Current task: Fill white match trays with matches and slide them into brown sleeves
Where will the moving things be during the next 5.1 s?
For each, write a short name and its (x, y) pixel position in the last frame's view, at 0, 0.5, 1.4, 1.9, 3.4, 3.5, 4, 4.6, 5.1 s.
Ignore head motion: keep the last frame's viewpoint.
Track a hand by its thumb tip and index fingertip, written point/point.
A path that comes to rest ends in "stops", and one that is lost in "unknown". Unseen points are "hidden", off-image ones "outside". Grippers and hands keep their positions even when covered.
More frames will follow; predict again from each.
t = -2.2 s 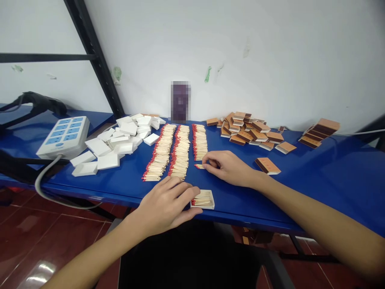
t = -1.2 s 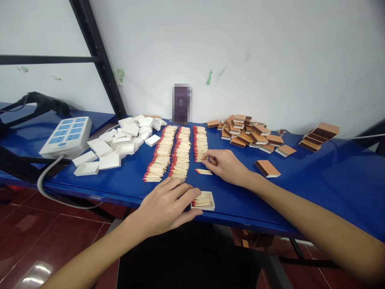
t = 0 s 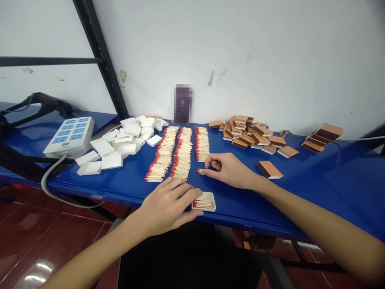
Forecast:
right hand: (200, 171)/(210, 172) (201, 169)/(210, 171) (207, 161)/(204, 164) (207, 162)/(204, 165) (205, 160)/(201, 163) (205, 161)/(201, 163) (205, 161)/(200, 163) (203, 166)/(206, 170) (206, 160)/(205, 162)

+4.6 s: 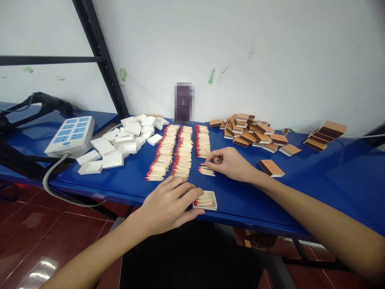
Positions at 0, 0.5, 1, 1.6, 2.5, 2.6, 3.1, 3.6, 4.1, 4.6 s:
right hand: (204, 164)/(207, 169) (207, 159)/(205, 161) (207, 157)/(207, 161) (208, 161)/(208, 166) (207, 158)/(206, 162) (206, 158)/(207, 163) (207, 157)/(206, 161) (207, 158)/(206, 162) (207, 160)/(209, 165) (206, 158)/(204, 160)

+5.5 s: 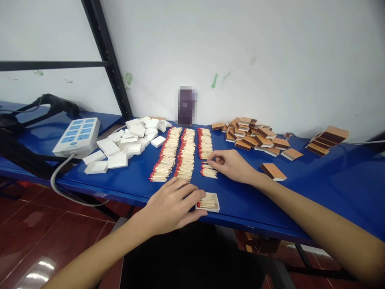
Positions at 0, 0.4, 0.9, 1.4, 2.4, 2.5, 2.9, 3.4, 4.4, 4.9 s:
bunch of red-tipped matches: (209, 171) (209, 171) (208, 173) (209, 172) (211, 172) (212, 171) (220, 162) (204, 196) hidden hidden
red-tipped match: hidden hidden hidden hidden hidden hidden hidden (236, 209) (241, 197) hidden
left hand: (205, 212)/(203, 198) (206, 212)/(203, 198) (205, 210)/(202, 193) (205, 210)/(202, 192) (205, 210)/(202, 190) (205, 210)/(202, 190) (205, 210)/(203, 188) (204, 210)/(199, 195) (204, 210)/(209, 195) (204, 207)/(209, 191)
right hand: (208, 162)/(210, 166) (207, 171)/(208, 170) (206, 174)/(208, 176) (209, 174)/(210, 176) (212, 172)/(215, 175) (212, 171)/(216, 175) (219, 164)/(223, 165) (207, 198)/(213, 200) (244, 198)/(246, 201) (227, 195)/(229, 197)

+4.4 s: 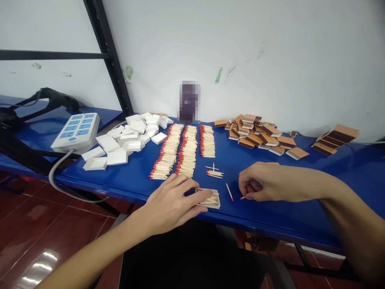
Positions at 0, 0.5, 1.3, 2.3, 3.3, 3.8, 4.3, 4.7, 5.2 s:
red-tipped match: (230, 193) (230, 193) (206, 192) hidden hidden hidden hidden hidden hidden
left hand: (206, 209)/(211, 194) (205, 206)/(211, 190) (207, 207)/(203, 194) (206, 207)/(199, 199) (205, 205)/(201, 198) (196, 199)/(207, 199) (204, 202)/(210, 187) (196, 199)/(206, 198) (205, 203)/(203, 186)
right hand: (247, 197)/(249, 200) (229, 194)/(231, 197) (206, 193)/(212, 195) (213, 164)/(217, 169) (216, 173)/(223, 178) (219, 173)/(222, 175) (219, 172)/(223, 175) stops

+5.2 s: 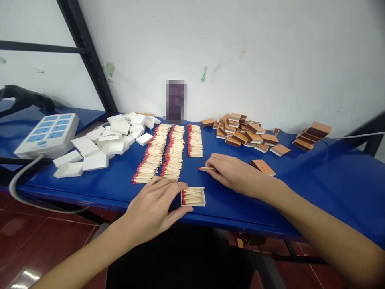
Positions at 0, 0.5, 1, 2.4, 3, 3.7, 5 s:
small bunch of red-tipped matches: (206, 169) (205, 168) (205, 169) (189, 196) (191, 198) hidden hidden
red-tipped match: hidden hidden hidden hidden (205, 186) (209, 188) (191, 191)
left hand: (191, 207)/(188, 189) (187, 208)/(196, 186) (186, 208)/(197, 191) (190, 209)/(176, 206) (190, 210)/(185, 199) (185, 208)/(191, 205) (189, 209)/(191, 185)
right hand: (206, 170)/(210, 175) (207, 170)/(211, 175) (206, 170)/(210, 175) (192, 204)/(199, 207) (206, 200)/(202, 184) (216, 186)/(222, 191) (198, 199)/(205, 202)

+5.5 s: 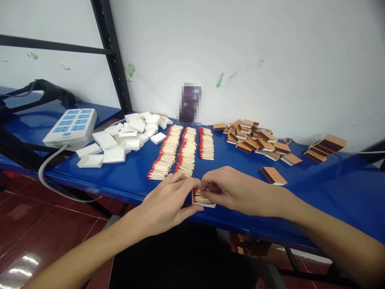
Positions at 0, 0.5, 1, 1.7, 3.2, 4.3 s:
brown matchbox sleeve: (274, 176) (274, 176) (274, 176) (274, 176) (219, 199) (338, 151)
right hand: (205, 193)/(212, 200) (210, 197)/(211, 199) (210, 199)/(212, 203) (213, 193)/(215, 197) (221, 209)/(214, 197) (331, 153)/(336, 155)

